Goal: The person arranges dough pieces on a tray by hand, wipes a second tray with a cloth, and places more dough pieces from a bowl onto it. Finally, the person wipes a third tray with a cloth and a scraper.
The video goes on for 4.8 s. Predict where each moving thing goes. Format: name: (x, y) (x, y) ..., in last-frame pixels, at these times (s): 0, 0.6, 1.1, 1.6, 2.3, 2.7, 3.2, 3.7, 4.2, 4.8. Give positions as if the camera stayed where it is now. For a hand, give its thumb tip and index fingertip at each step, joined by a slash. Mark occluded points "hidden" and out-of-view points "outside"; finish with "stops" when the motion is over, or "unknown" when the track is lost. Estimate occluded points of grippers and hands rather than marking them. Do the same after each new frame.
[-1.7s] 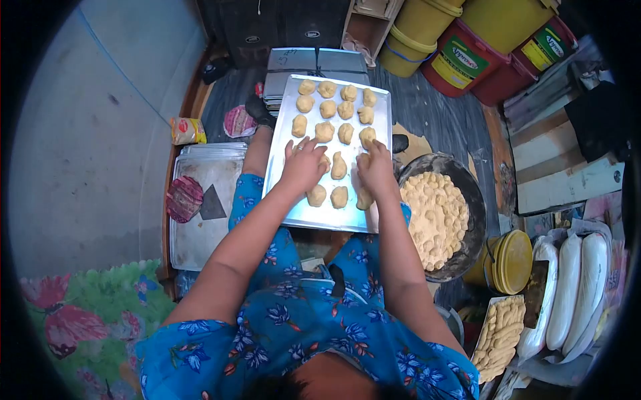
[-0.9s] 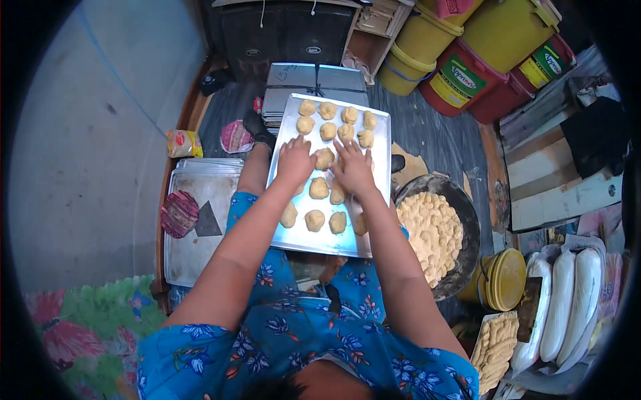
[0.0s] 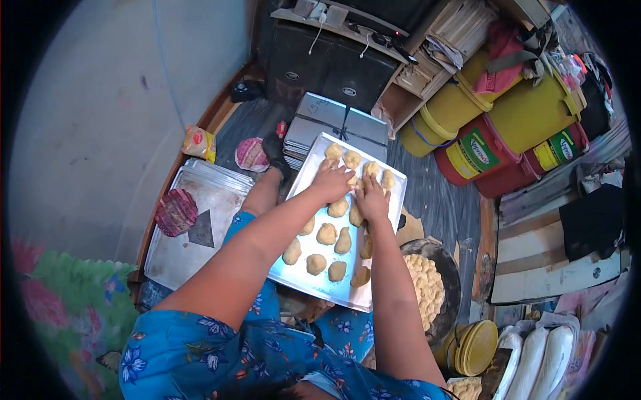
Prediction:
empty metal baking tray: (190, 234) (190, 234) (190, 234) (190, 234) (194, 238) (168, 249) (164, 223) (223, 191) (254, 202) (235, 192)
round maroon patterned cloth: (176, 212) (176, 212) (176, 212) (176, 212) (176, 212) (176, 212) (179, 209) (181, 205) (185, 211) (269, 218)
left hand: (354, 187)/(352, 172) (356, 171)/(357, 159) (357, 170)/(359, 156) (205, 231)/(195, 221) (175, 281)/(177, 286) (123, 265)/(124, 270) (125, 198)/(120, 212) (153, 200)/(151, 201) (186, 225)/(176, 212) (234, 246)/(229, 209)
right hand: (356, 188)/(365, 175) (365, 175)/(374, 162) (361, 172)/(370, 161) (348, 182)/(364, 165) (207, 278)/(196, 258) (208, 278)/(198, 255) (159, 262)/(157, 213) (241, 222)/(237, 200) (280, 226)/(281, 204) (250, 225)/(249, 203)

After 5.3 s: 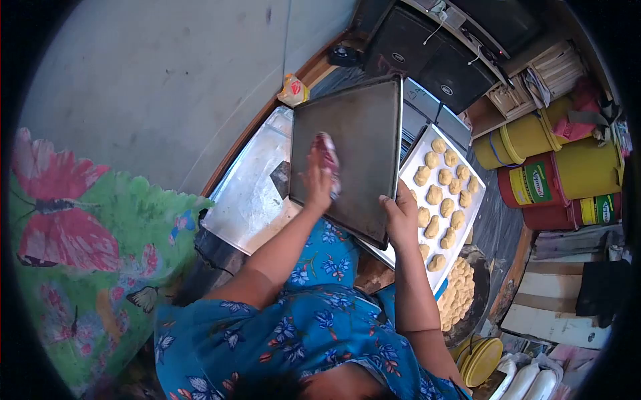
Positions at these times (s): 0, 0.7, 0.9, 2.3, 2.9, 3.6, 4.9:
empty metal baking tray: (349, 155) (351, 144) (359, 147) (337, 140) (339, 145) (347, 152) (545, 153)
round maroon patterned cloth: (327, 165) (315, 173) (340, 179) (343, 115) (285, 127) (333, 105) (263, 196)
left hand: (326, 169)/(319, 155) (314, 164)/(308, 156) (340, 182)/(330, 161) (350, 111)/(324, 84) (292, 123)/(291, 116) (342, 122)/(336, 103) (316, 149)/(333, 156)
right hand: (383, 199)/(383, 174) (383, 180)/(383, 157) (390, 173)/(388, 154) (376, 184)/(374, 163) (377, 192)/(375, 172) (385, 191)/(382, 173) (532, 234)/(545, 215)

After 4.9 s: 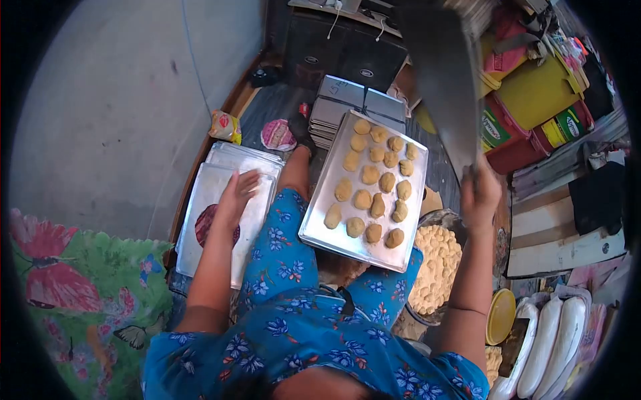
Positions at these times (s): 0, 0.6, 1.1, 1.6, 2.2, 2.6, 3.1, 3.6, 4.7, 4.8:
empty metal baking tray: (446, 85) (370, 187) (370, 192) (363, 190) (369, 187) (373, 185) (376, 192) (376, 192) (375, 186) (374, 187)
dark metal scraper: (233, 204) (233, 204) (233, 204) (233, 204) (238, 201) (236, 204) (291, 169) (370, 217) (370, 141) (371, 138)
left hand: (234, 171)/(255, 172) (320, 194)/(318, 188) (312, 200)/(311, 192) (257, 189)/(252, 181) (240, 214)/(220, 194) (232, 203)/(222, 199) (283, 183)/(277, 191) (295, 175)/(289, 173) (328, 208)/(314, 178) (328, 208)/(313, 178)
right hand: (466, 172)/(470, 146) (384, 253)/(382, 236) (414, 229)/(417, 220) (428, 199)/(458, 188) unknown

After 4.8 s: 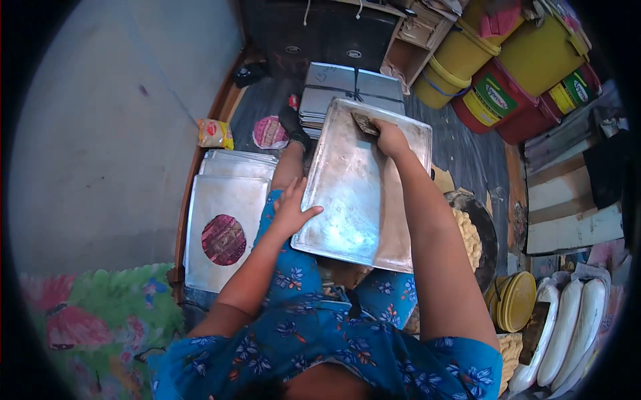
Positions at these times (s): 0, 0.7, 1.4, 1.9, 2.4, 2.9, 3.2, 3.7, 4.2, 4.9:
empty metal baking tray: (365, 183) (364, 183) (364, 183) (367, 174) (364, 173) (372, 182) (375, 184) (369, 180) (379, 183) (372, 179)
round maroon patterned cloth: (223, 240) (225, 237) (271, 196) (324, 227) (387, 101) (411, 218) (352, 259) (418, 129) (245, 210) (229, 223)
dark metal scraper: (365, 124) (224, 188) (224, 193) stops
left hand: (319, 210)/(300, 179) (233, 248)/(221, 237) (262, 219)/(270, 204) (297, 212)/(298, 205) (302, 216)/(294, 205) (302, 214)/(297, 203) (303, 213)/(297, 201) (306, 215)/(298, 203) (233, 196)/(235, 186) (346, 227)/(333, 196)
right hand: (382, 135)/(372, 123) (240, 216)/(225, 181) (274, 217)/(272, 178) (325, 242)/(314, 218) (386, 108)/(389, 97) (406, 232)/(419, 210) (349, 276)/(353, 247) (409, 130)/(418, 117) (269, 259)/(263, 212) (376, 141)/(383, 121)

